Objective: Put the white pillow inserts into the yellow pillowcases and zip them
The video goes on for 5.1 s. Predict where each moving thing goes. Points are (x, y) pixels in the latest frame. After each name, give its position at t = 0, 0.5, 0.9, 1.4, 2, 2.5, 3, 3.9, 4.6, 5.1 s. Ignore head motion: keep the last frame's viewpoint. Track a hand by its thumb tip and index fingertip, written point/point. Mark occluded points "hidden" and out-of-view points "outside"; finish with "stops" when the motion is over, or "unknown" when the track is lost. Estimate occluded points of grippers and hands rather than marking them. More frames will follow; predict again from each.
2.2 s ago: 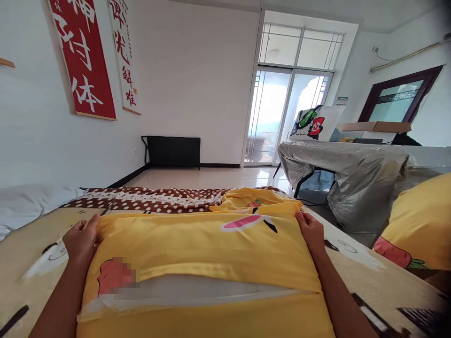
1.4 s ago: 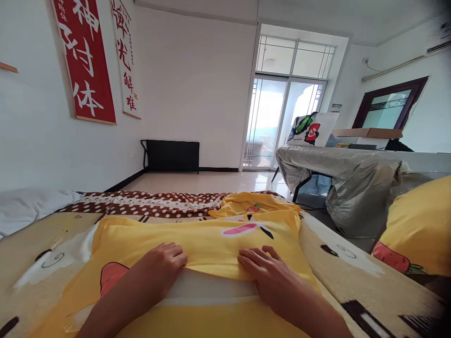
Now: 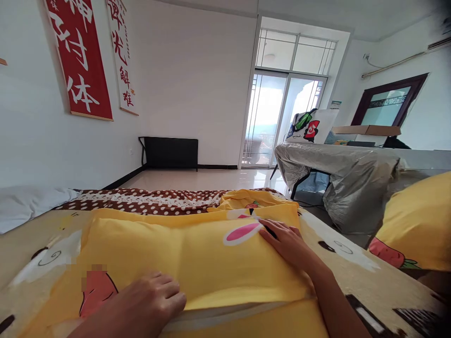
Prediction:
pillow in yellow rabbit-print pillowcase: (197, 284) (198, 284) (200, 288) (195, 322) outside outside outside outside (176, 331) (190, 290)
left hand: (163, 314)/(169, 333) (176, 290)/(177, 301) (189, 283)/(186, 281) (132, 264)/(134, 269) (9, 219)/(32, 232) outside/(69, 323) outside (40, 235)/(50, 234) (118, 250)/(123, 258) (263, 280)/(260, 287)
right hand: (261, 230)/(258, 221) (256, 267)/(265, 271) (252, 275)/(252, 273) (287, 259)/(281, 261) (408, 248)/(404, 263) (285, 273)/(294, 276) (312, 300)/(308, 294) (268, 235)/(267, 225) (264, 268)/(255, 262) (277, 272)/(275, 278)

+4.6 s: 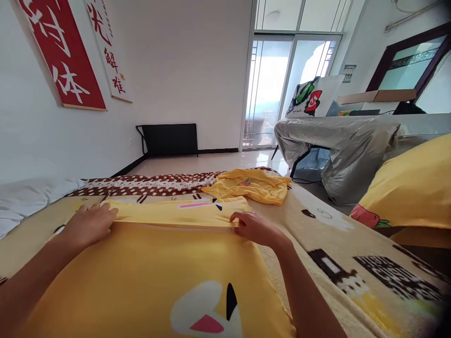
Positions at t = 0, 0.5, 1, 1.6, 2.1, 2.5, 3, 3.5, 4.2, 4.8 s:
pillow in yellow rabbit-print pillowcase: (162, 270) (174, 245) (177, 236) (173, 241) stops
left hand: (113, 218)/(120, 225) (235, 236)/(233, 241) (236, 231)/(231, 237) (237, 233)/(233, 237) (236, 232)/(231, 238) (237, 231)/(233, 237) stops
right hand: (239, 227)/(232, 224) (248, 230)/(246, 234) (244, 232)/(248, 241) (246, 231)/(250, 240) (247, 230)/(251, 236) (248, 230)/(251, 235) (248, 232)/(251, 234) (245, 232)/(248, 235) (244, 230)/(248, 236) (248, 230)/(250, 233)

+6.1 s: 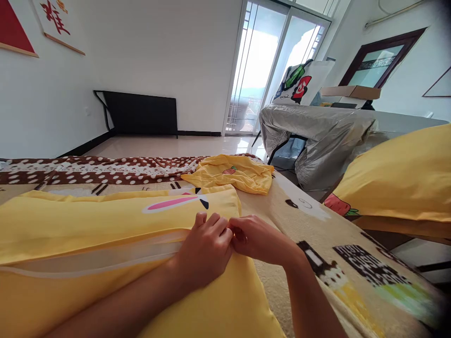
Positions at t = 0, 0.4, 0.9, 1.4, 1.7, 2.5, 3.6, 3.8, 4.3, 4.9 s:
pillow in yellow rabbit-print pillowcase: (136, 264) (137, 264) (137, 263) (139, 261) (140, 262) (140, 262) (144, 262) (144, 262) (142, 269) (137, 282)
left hand: (229, 236)/(226, 245) (229, 237)/(227, 245) (228, 238)/(227, 246) (229, 238)/(228, 246) (228, 240)/(229, 247) (232, 238)/(229, 244) (220, 239)/(224, 244) (221, 237)/(224, 244) (225, 247)/(229, 247) (212, 242)/(217, 236)
right hand: (237, 238)/(240, 241) (240, 241)/(241, 242) (240, 242)/(240, 241) (241, 243)/(240, 241) (240, 243)/(240, 241) (242, 241)/(242, 240) (243, 240)/(241, 239) (234, 238)/(231, 237) (227, 230)/(228, 235) (226, 225)/(234, 232)

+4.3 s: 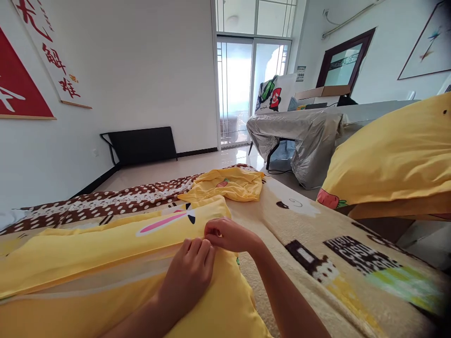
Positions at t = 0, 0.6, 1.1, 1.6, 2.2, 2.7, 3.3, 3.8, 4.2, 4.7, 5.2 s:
pillow in yellow rabbit-print pillowcase: (134, 279) (129, 289) (121, 294) (122, 297) (119, 299) (120, 299) (120, 300) stops
left hand: (204, 253)/(209, 252) (192, 249)/(196, 244) (182, 253)/(189, 258) (176, 250)/(185, 256) (193, 257)/(198, 254) (191, 259)/(198, 256) (194, 264)/(201, 260) (193, 263)/(194, 260) (191, 261)/(193, 255) (197, 266)/(205, 260) (197, 264)/(204, 258)
right hand: (209, 238)/(210, 243) (208, 233)/(213, 239) (201, 242)/(211, 243) (201, 243)/(207, 247) (205, 247)/(206, 247) (201, 241)/(206, 245) (200, 237)/(206, 241) (200, 238)/(206, 242) (200, 238)/(207, 242) (206, 242)/(206, 243) (214, 251)/(212, 253)

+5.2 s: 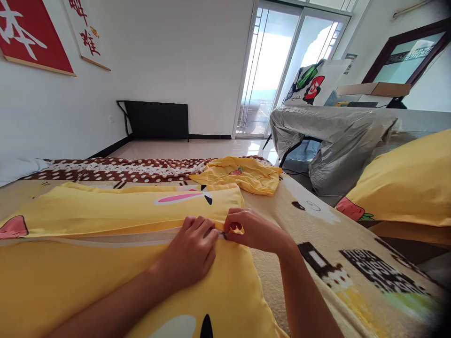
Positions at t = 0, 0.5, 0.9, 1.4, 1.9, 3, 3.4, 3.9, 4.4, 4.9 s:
pillow in yellow rabbit-print pillowcase: (139, 263) (138, 263) (138, 263) (137, 264) (136, 264) (136, 265) (136, 265) (136, 266) (134, 270) (116, 297)
left hand: (213, 244)/(220, 240) (211, 242)/(218, 240) (211, 242)/(217, 241) (212, 241)/(217, 241) (211, 243)/(218, 240) (204, 233)/(204, 233) (206, 230)/(205, 235) (204, 225)/(204, 234) (197, 225)/(197, 235) (146, 228)/(144, 237)
right hand: (231, 235)/(228, 237) (227, 237)/(224, 241) (234, 239)/(227, 244) (234, 241)/(227, 243) (229, 234)/(224, 239) (203, 228)/(203, 233) (206, 229)/(203, 237) (210, 232)/(211, 238) (212, 233)/(214, 239) (219, 230)/(219, 241)

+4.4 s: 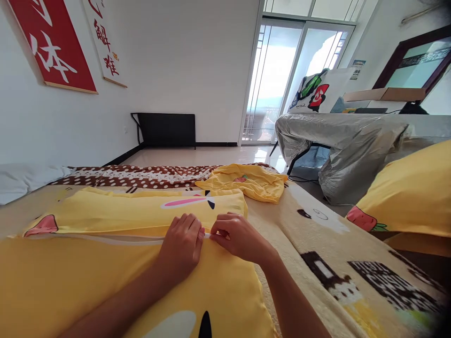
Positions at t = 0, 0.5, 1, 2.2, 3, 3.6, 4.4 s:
pillow in yellow rabbit-print pillowcase: (144, 265) (130, 286) (122, 272) (189, 198) (191, 214) (191, 211) (188, 214)
left hand: (201, 228)/(201, 237) (155, 227)/(154, 236) (115, 217)/(116, 226) (88, 237)/(90, 246) (184, 253)/(194, 250) (173, 236)/(180, 240) (131, 230)/(130, 240)
right hand: (214, 236)/(216, 241) (221, 233)/(221, 243) (212, 223)/(209, 230) (315, 246)/(299, 232) (197, 247)/(180, 243) (206, 230)/(196, 237) (171, 239)/(177, 241)

